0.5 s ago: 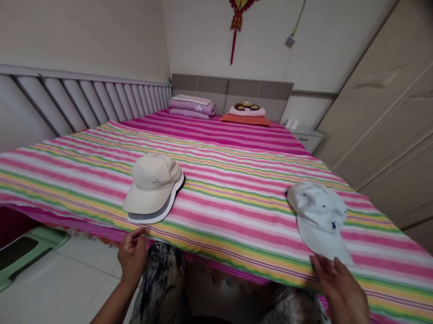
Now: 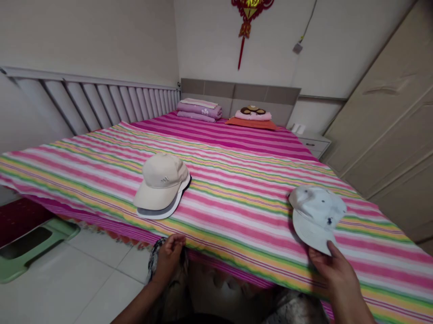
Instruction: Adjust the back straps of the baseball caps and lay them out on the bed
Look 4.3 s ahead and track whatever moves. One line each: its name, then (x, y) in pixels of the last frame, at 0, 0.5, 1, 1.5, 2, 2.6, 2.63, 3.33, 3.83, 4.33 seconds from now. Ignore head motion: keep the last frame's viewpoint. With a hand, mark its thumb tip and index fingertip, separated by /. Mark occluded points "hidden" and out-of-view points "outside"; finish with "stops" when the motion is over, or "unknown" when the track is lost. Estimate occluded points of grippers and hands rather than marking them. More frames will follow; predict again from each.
pale blue baseball cap with dark logo: (316, 216) (252, 226) (243, 287) (244, 305) (243, 307) (240, 301) (240, 300) (230, 268) (224, 235) (221, 238)
left hand: (184, 241)/(184, 238) (222, 202)/(229, 203) (243, 236)/(245, 229) (246, 254)/(249, 250) (243, 256)/(247, 252) (235, 239)/(236, 242) (235, 238)/(236, 241) (226, 207)/(227, 211) (212, 192)/(210, 193) unknown
right hand: (322, 241)/(325, 236) (256, 272)/(251, 255) (275, 243)/(263, 232) (260, 246)/(260, 258) (257, 247)/(263, 262) (266, 235)/(272, 257) (265, 235)/(271, 256) (278, 211)/(277, 219) (255, 211)/(255, 215) (240, 235)/(243, 241)

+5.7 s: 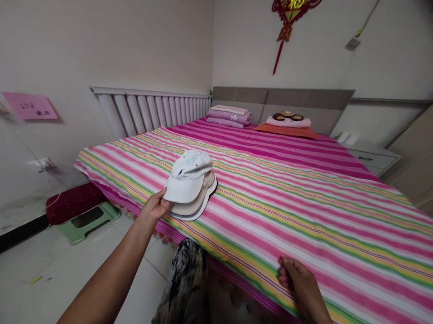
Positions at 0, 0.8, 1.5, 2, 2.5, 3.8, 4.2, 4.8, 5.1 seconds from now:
pale blue baseball cap with dark logo: (188, 176) (188, 183) (186, 185) (189, 183) (189, 184) (205, 189) (200, 185) stops
beige baseball cap: (193, 201) (193, 201) (193, 201) (200, 196) (201, 197) (216, 204) (212, 201) (216, 201) (216, 201)
stack of grey, white and black caps: (194, 216) (194, 216) (194, 216) (195, 214) (198, 213) (210, 222) (204, 217) stops
left hand: (168, 190)/(172, 185) (165, 200)/(168, 195) (170, 206)/(174, 208) (177, 201)/(177, 196) (179, 204)/(176, 195) (190, 209)/(189, 200) (185, 205)/(186, 196) (220, 242)/(217, 252) (245, 216)/(246, 240)
right hand: (281, 257)/(281, 264) (280, 255)/(281, 264) (279, 255)/(282, 267) (280, 255)/(281, 266) (280, 255)/(281, 265) (280, 255)/(280, 264) (282, 254)/(280, 264) (277, 263)/(286, 281) (336, 261)/(309, 268)

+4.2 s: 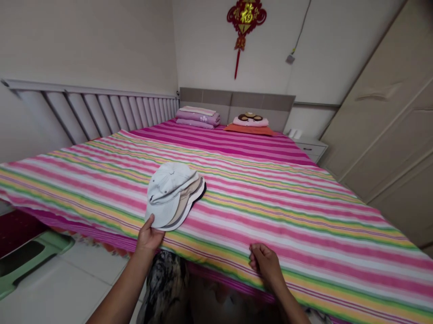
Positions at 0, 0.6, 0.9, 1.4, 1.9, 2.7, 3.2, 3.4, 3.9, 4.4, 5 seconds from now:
pale blue baseball cap with dark logo: (169, 192) (167, 193) (167, 193) (167, 193) (170, 192) (168, 182) (246, 255) (254, 260) (250, 276) (252, 290) (247, 314)
beige baseball cap: (181, 206) (173, 195) stops
left hand: (156, 216)/(155, 206) (195, 246)/(193, 258) (215, 215)/(218, 238) (196, 210)/(198, 233) (145, 221)/(142, 222) (158, 218)/(154, 201) (212, 292)/(226, 279) (207, 259)/(226, 268) (215, 242)/(226, 235) (213, 236)/(217, 234) (224, 252)/(225, 244)
right hand: (252, 243)/(252, 251) (247, 252)/(256, 266) (286, 238)/(269, 249) (282, 239)/(270, 257) (232, 277)/(243, 288) unknown

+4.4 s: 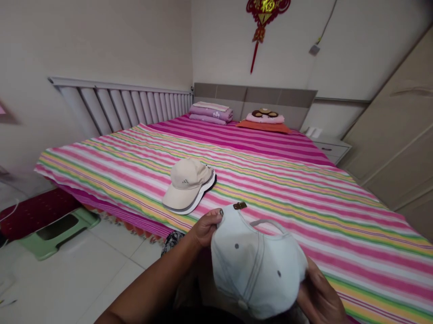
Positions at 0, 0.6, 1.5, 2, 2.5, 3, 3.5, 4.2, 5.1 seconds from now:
pale blue baseball cap with dark logo: (257, 265) (251, 281) (247, 286) (246, 292) (249, 301) (250, 296) (255, 297) (247, 299) (248, 299)
left hand: (223, 218)/(227, 217) (233, 231)/(234, 226) (244, 224)/(242, 223) (239, 227)/(243, 225) (246, 246)/(250, 234) (238, 233)/(249, 224) (243, 231)/(253, 222) (253, 242)/(255, 223) (268, 260)/(268, 242)
right hand: (306, 263)/(284, 244) (307, 284)/(284, 268) (313, 263)/(304, 265) (311, 251)/(305, 256) (322, 255)/(321, 267) (322, 270)/(311, 271) (356, 271)/(340, 272) (271, 246)/(276, 263) (268, 245)/(266, 263)

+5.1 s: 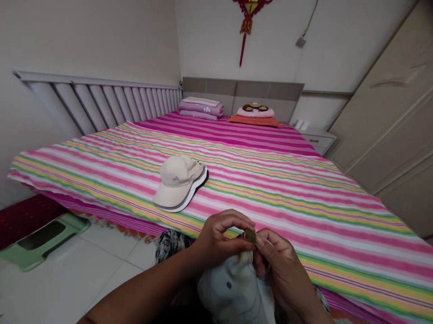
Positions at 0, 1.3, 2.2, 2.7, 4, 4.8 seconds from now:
pale blue baseball cap with dark logo: (235, 288) (234, 291) (247, 260) (247, 280) (248, 280) (247, 273)
left hand: (254, 249)/(254, 232) (247, 248)/(247, 232) (258, 211)/(253, 200) (262, 233)/(259, 217) (264, 217)/(252, 226) (255, 219)/(250, 222)
right hand: (255, 234)/(254, 252) (249, 238)/(252, 252) (271, 205)/(273, 218) (266, 219)/(265, 231) (268, 223)/(273, 235) (278, 222)/(263, 228)

